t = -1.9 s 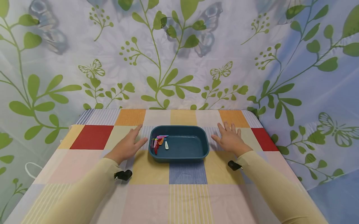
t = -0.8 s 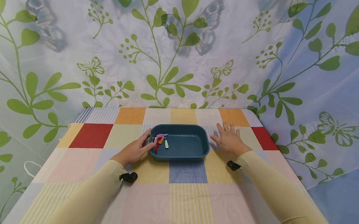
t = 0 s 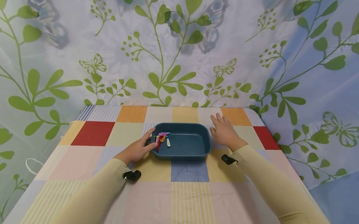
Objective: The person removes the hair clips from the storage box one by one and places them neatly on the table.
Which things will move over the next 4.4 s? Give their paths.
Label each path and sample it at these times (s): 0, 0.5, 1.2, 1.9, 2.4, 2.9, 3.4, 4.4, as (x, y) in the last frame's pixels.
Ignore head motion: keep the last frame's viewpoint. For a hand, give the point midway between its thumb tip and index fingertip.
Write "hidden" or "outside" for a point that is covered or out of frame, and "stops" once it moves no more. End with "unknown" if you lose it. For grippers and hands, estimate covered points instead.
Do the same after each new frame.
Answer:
right hand: (214, 122) (193, 120) (171, 133) (169, 144) (170, 144) (170, 144) (170, 143) (170, 138)

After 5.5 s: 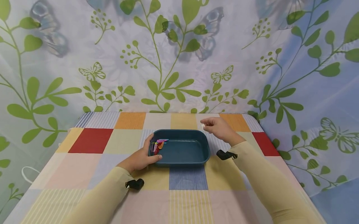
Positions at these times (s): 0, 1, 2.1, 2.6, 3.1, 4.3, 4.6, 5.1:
white hair clip: (204, 126) (211, 139) (210, 141) stops
right hand: (204, 125) (213, 137) (212, 140) stops

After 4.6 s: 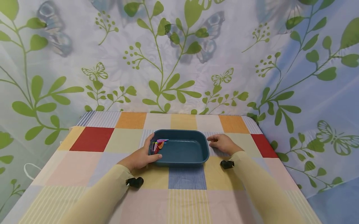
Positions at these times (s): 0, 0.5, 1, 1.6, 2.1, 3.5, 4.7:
right hand: (211, 142) (211, 142) (211, 142) (211, 133) (197, 126) (166, 136) (162, 145)

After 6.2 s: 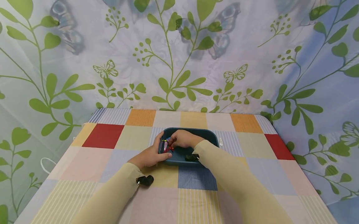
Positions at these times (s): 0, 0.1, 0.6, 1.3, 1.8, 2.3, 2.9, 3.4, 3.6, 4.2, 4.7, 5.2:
red hair clip: (171, 148) (170, 148) (170, 147) (172, 137) (180, 133) (194, 125) (221, 127) (226, 135) (226, 137) (225, 139) stops
right hand: (173, 147) (173, 147) (174, 148) (177, 140) (181, 132) (195, 124) (222, 126) (228, 135) (228, 137) (227, 140) stops

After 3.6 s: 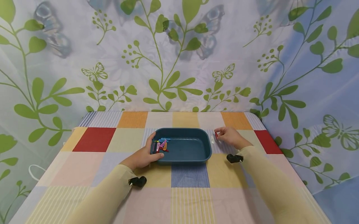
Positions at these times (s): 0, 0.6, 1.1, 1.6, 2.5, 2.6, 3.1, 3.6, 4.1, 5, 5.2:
right hand: (219, 135) (218, 138) (218, 138) (217, 139) (218, 139) (218, 139) (218, 140) (218, 140) (218, 139) (214, 123) (200, 123)

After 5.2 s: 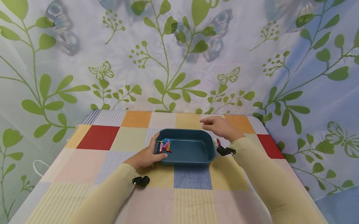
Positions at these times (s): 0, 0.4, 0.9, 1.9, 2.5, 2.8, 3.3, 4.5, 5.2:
orange hair clip: (168, 147) (168, 147) (168, 147) (168, 147) (168, 147) (169, 147) (168, 147) (174, 141) (192, 128)
right hand: (204, 124) (189, 127) (179, 133) (173, 143) (172, 147) (170, 148) (170, 148) (175, 141) (192, 128)

